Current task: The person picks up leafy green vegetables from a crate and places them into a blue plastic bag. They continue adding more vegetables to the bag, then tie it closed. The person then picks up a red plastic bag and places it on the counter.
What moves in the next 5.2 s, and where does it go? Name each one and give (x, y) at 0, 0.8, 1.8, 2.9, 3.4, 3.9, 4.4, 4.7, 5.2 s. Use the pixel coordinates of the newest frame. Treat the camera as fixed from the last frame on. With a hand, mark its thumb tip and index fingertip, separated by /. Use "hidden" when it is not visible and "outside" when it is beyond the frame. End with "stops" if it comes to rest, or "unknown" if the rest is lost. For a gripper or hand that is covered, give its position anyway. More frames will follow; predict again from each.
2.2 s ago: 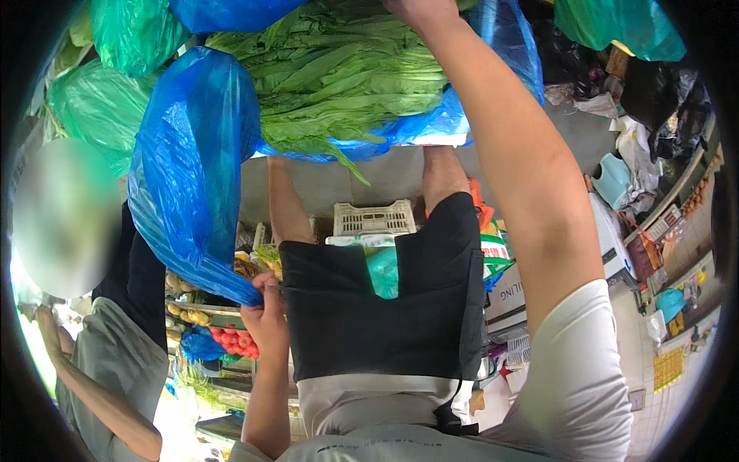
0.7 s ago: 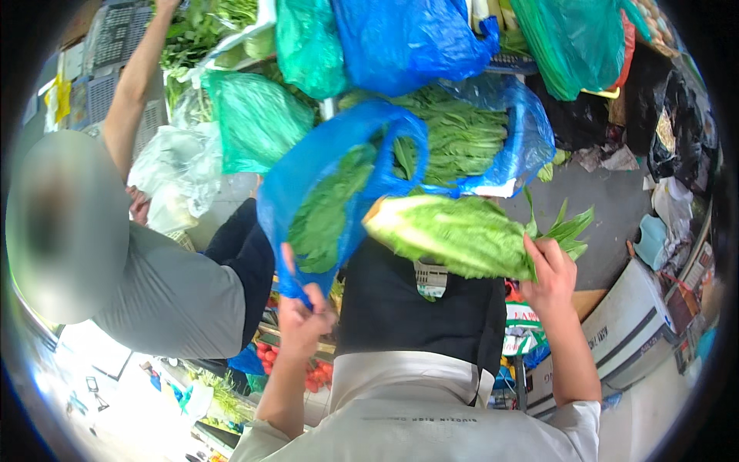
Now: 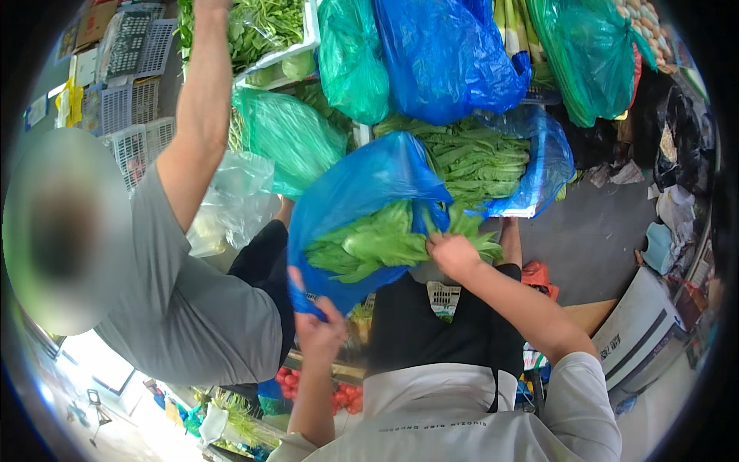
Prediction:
blue plastic bag: (358, 214) (375, 212) (389, 208) (385, 209) (383, 207) (384, 210) (390, 207) (381, 210) (333, 231)
bunch of long-leaf lettuce: (375, 240) (363, 226) (374, 220) (373, 222) (369, 222) (368, 221) (369, 215) (366, 222) (337, 240)
bunch of long-leaf lettuce: hidden hidden (477, 177) (477, 177) (477, 177) (477, 177) (481, 175) (488, 181) (483, 204)
left hand: (343, 327)/(295, 273) (337, 321)/(305, 273) (369, 320)/(351, 282) (376, 314)/(356, 288) (374, 311)/(356, 286) (373, 310)/(357, 286) (349, 299)/(323, 268) (334, 301)/(305, 258) (320, 299)/(302, 254)
right hand: (436, 256)/(432, 249) (419, 215)/(419, 188) (494, 186)/(497, 150) (515, 180)/(514, 147) (513, 164)/(506, 144) (519, 165)/(508, 145) (522, 171)/(511, 144) (515, 222)/(523, 182) (532, 315)/(572, 254)

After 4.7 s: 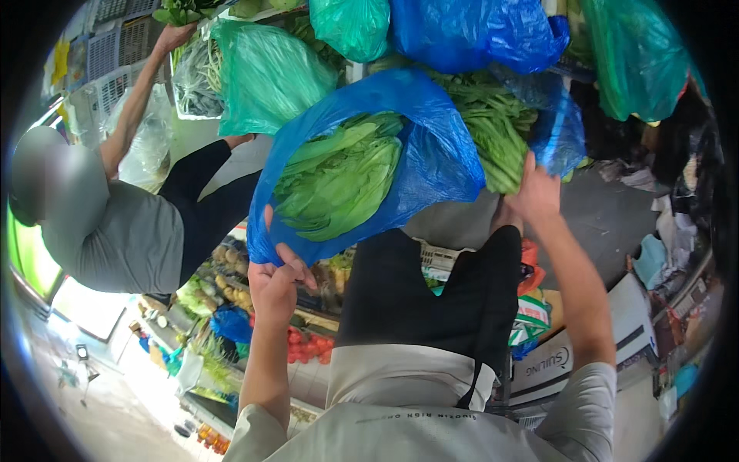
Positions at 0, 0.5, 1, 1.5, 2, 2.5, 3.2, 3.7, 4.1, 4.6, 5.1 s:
blue plastic bag: (360, 162) (297, 185) (320, 184) (297, 174) (331, 153) (326, 151) (352, 155) (339, 164) (346, 160) (332, 156) (329, 153)
bunch of long-leaf lettuce: (341, 176) (302, 196) hidden hidden hidden hidden hidden hidden hidden hidden hidden
bunch of long-leaf lettuce: (494, 144) (487, 177) (373, 212) (318, 172) (315, 162) (281, 171) (318, 167) (349, 140) (351, 137) (321, 157) (317, 158)
bunch of long-leaf lettuce: hidden hidden hidden hidden (500, 148) (464, 138) (508, 176) (335, 220) (299, 184) (295, 166) (287, 172)
left hand: (294, 267)/(268, 213) (279, 265)/(263, 209) (288, 298)/(283, 231) (213, 273)/(207, 263) (202, 241)/(200, 246) (242, 243)/(239, 218) (266, 251)/(259, 216) (258, 275)/(242, 208) (206, 258)/(203, 213) (201, 249)/(200, 215) (208, 252)/(205, 269)
right hand: (516, 196)/(533, 154) (519, 317)/(579, 260) (444, 275)/(461, 238) (377, 141)/(352, 120) (432, 182)/(438, 153) (510, 150)/(512, 130) (521, 228)/(535, 215) (416, 241)/(408, 217) (310, 178)/(300, 153) (441, 156)/(451, 104) (436, 141)/(434, 137)

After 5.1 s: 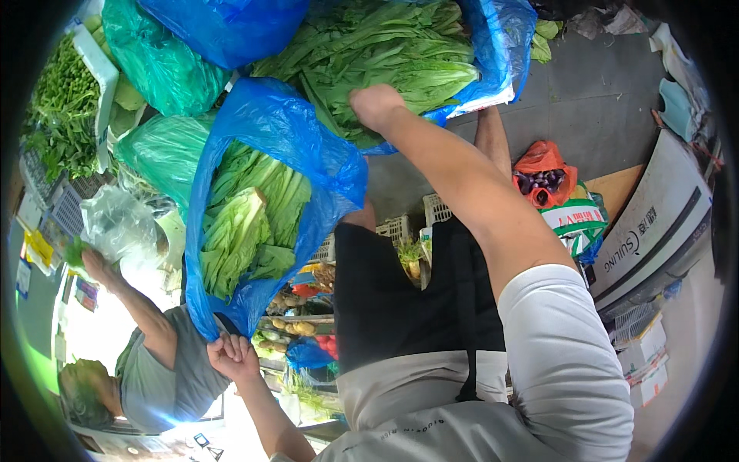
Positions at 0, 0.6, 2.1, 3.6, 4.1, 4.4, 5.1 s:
blue plastic bag: (268, 191) (264, 203) (215, 304) (223, 232) (246, 201) (259, 184) (256, 191)
bunch of long-leaf lettuce: (233, 240) (237, 257) hidden hidden hidden hidden hidden
large bunch of lettuce: (404, 81) (416, 82) (195, 257) (227, 243) (260, 240) (264, 229) (244, 244)
left hand: (217, 339)/(222, 353) (221, 344)/(225, 357) (225, 336)/(206, 297) (291, 293)/(224, 266) (297, 266)/(254, 236) (263, 223)/(223, 213) (258, 244)/(232, 222)
right hand: (363, 107)/(360, 104) (454, 75)/(437, 63) (297, 352)/(186, 351) (209, 212)/(195, 202) (319, 155)/(332, 148) (263, 240)/(297, 218) (354, 77)/(370, 88)

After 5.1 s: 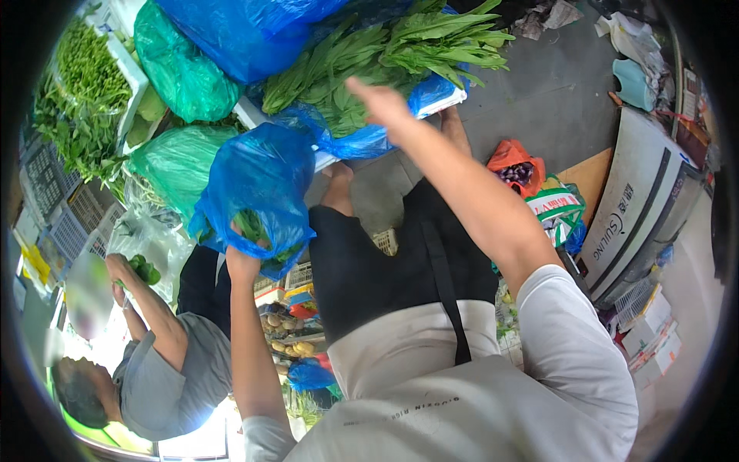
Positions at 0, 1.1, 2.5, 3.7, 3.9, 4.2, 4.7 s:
blue plastic bag: (260, 191) (237, 209) (274, 202) (245, 224) (240, 222) (252, 217) (247, 212)
bunch of long-leaf lettuce: (439, 44) (253, 217) (263, 208) (244, 225) (240, 215) (239, 217) (231, 217)
bunch of long-leaf lettuce: hidden hidden (350, 74) (246, 229) (312, 242) (299, 233) (289, 245)
left hand: (261, 239)/(238, 219) (277, 315)/(225, 279) (264, 316)/(241, 287) (271, 320)/(233, 290) (270, 322)/(231, 290) (256, 325)/(222, 296) (231, 314)/(200, 291)
right hand: (344, 86)/(355, 98) (256, 224)/(236, 222) (315, 130)/(311, 124) (358, 202)/(271, 185) (296, 279)/(274, 261) (274, 277)/(264, 268) (342, 160)/(353, 156)

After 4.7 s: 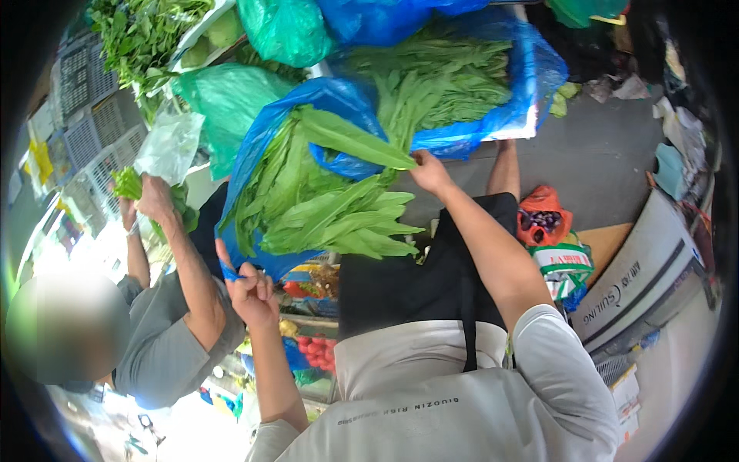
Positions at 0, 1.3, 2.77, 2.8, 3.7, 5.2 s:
blue plastic bag: (300, 173) (304, 175) (343, 334) (338, 342) (249, 392) (116, 311)
bunch of long-leaf lettuce: (413, 104) (327, 196) (349, 331) (346, 339) (252, 389) (115, 308)
left hand: (249, 276)/(219, 241) (303, 309)/(293, 264) (362, 362)/(374, 355) (359, 369)/(370, 362) (276, 409)/(278, 407) (121, 326)/(122, 323)
right hand: (402, 154)/(411, 154) (318, 174)/(298, 167) (369, 308)/(377, 306) (367, 319)/(373, 316) (212, 374)/(213, 372) (96, 300)/(95, 300)

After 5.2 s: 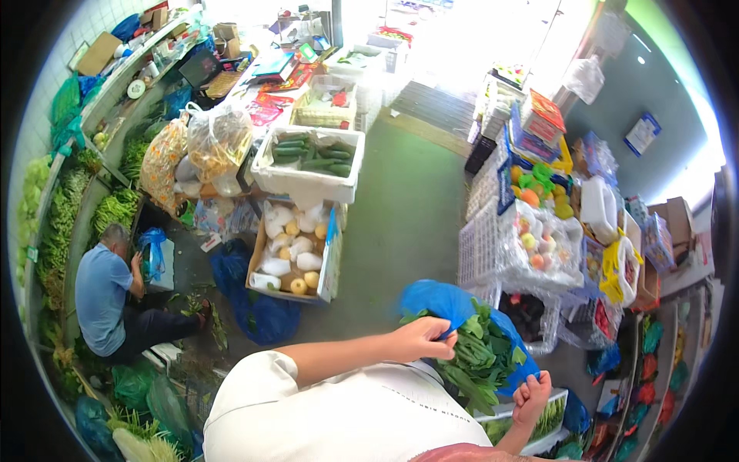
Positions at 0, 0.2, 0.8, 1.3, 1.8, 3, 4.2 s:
blue plastic bag: (468, 337) (476, 255) (448, 87) (404, 34) (347, 8) (272, 31) (276, 5)
bunch of long-leaf lettuce: (473, 352) (482, 269) (450, 91) (404, 37) (350, 6) (273, 14) (275, 1)
left hand: (449, 353)/(446, 347) (468, 246)/(459, 246) (421, 82)/(421, 83) (385, 32)/(383, 36) outside (256, 4)/(254, 6) outside
right hand: (533, 374)/(536, 378) (550, 286)/(549, 285) (507, 82)/(500, 79) (453, 26)/(442, 24) outside (270, 4)/(272, 8) outside

